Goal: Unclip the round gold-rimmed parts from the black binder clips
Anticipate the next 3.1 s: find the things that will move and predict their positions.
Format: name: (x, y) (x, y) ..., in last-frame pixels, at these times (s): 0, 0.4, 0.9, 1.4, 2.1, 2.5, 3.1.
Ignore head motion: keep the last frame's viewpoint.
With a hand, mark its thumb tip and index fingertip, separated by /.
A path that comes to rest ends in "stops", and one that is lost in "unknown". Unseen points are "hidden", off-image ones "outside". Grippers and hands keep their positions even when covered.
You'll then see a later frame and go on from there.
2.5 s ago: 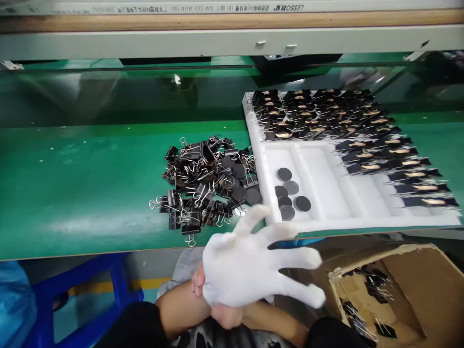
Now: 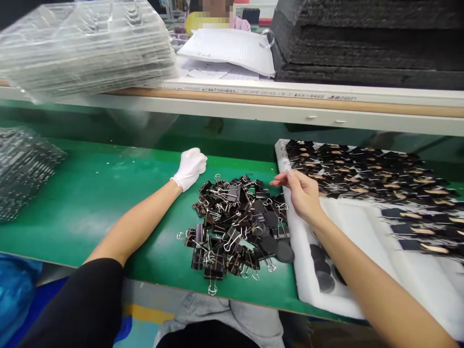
left hand: (209, 160)/(190, 159) (199, 142)/(203, 149) (193, 145)/(201, 147) (214, 167)/(192, 165) (212, 167)/(191, 167) (212, 160)/(191, 165) (216, 170)/(194, 169)
right hand: (288, 172)/(276, 181) (278, 187)/(269, 193) (271, 192)/(266, 196) (270, 193)/(265, 197) (271, 193)/(266, 197) (271, 194)/(267, 198) (273, 196)/(269, 199)

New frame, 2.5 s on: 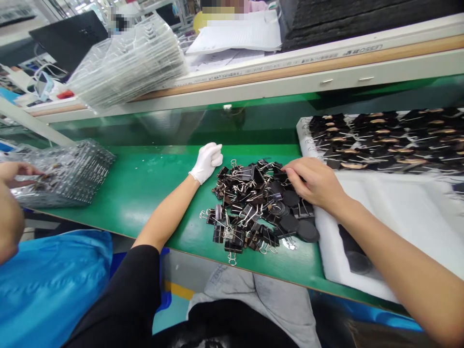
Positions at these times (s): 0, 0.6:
left hand: (225, 145)/(207, 152) (230, 155)/(211, 156)

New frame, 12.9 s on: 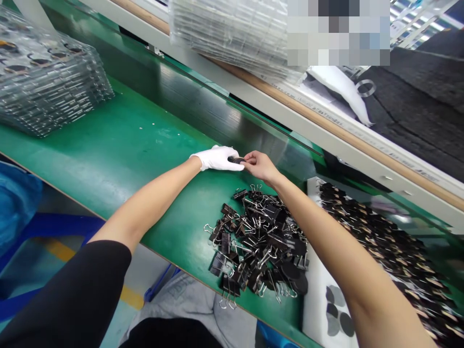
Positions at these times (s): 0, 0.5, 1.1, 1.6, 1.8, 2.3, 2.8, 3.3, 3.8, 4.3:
round gold-rimmed part: (236, 160) (327, 207) (382, 254) (380, 248) (388, 257) (379, 264) (379, 264) (395, 270) (380, 264) (344, 266)
dark grey round disc: (237, 159) (315, 203) (348, 242) (349, 237) (354, 246) (349, 254) (351, 254) (363, 258) (352, 254) (330, 263)
black binder clip: hidden (263, 196) (263, 187) (265, 191) (289, 195) (327, 224) (321, 221) (338, 216) (339, 230) (328, 241)
left hand: (244, 166)/(235, 165) (260, 195)/(234, 189) (264, 176)/(242, 174) (262, 181)/(242, 180) (290, 183)/(263, 180) (323, 216)/(296, 209) (320, 207)/(291, 209) (344, 202)/(313, 209) (334, 223)/(308, 221) (323, 242)/(299, 228)
right hand: (238, 165)/(243, 162) (316, 203)/(312, 199) (358, 241)/(336, 232) (358, 238)/(338, 228) (364, 245)/(344, 232) (361, 253)/(337, 238) (366, 256)/(340, 243) (377, 260)/(351, 249) (360, 257)/(343, 247) (330, 265)/(327, 261)

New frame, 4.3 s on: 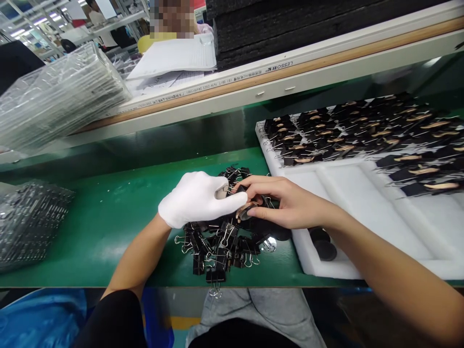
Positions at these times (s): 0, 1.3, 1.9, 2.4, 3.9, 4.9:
round gold-rimmed part: (246, 210) (259, 170) (258, 193) (253, 190) (260, 171) (252, 180)
dark grey round disc: (247, 212) (260, 170) (261, 193) (255, 193) (261, 175) (252, 185)
black binder clip: (240, 193) (247, 168) (266, 178) (262, 183) (276, 165) (267, 179)
black binder clip: hidden hidden (228, 176) (239, 182) (245, 177) (238, 176)
left hand: (241, 196)/(213, 201) (229, 173)/(217, 192) (228, 185)/(201, 196) (241, 192)/(212, 197) (237, 168)/(236, 189) (240, 183)/(247, 169)
right hand: (247, 214)/(245, 212) (258, 165)/(258, 158) (259, 192)/(251, 182) (251, 205)/(249, 183) (252, 178)/(263, 164) (258, 194)/(251, 180)

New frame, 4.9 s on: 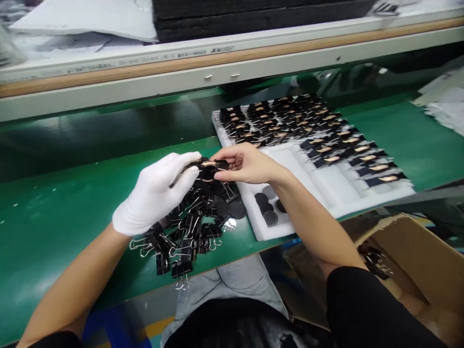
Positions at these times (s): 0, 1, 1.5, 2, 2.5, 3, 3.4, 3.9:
round gold-rimmed part: (207, 168) (346, 166) hidden hidden hidden hidden hidden hidden
black binder clip: (221, 165) (359, 162) hidden hidden hidden hidden hidden hidden
black binder clip: (194, 165) (331, 170) hidden hidden hidden hidden hidden hidden
dark grey round disc: (281, 206) (281, 206) (281, 206) (285, 211) (285, 212) (182, 147) (173, 160) (182, 156)
round gold-rimmed part: hidden hidden hidden hidden (165, 161) (153, 155) (166, 152) (180, 153)
left hand: (195, 172)/(202, 158) (166, 163)/(172, 133) unknown
right hand: (213, 181)/(207, 169) (343, 165)/(336, 165) (296, 201)/(284, 188) (276, 214)/(278, 213) (274, 223)/(283, 221) (176, 154)/(183, 147) (166, 166)/(182, 147) (173, 167)/(178, 154)

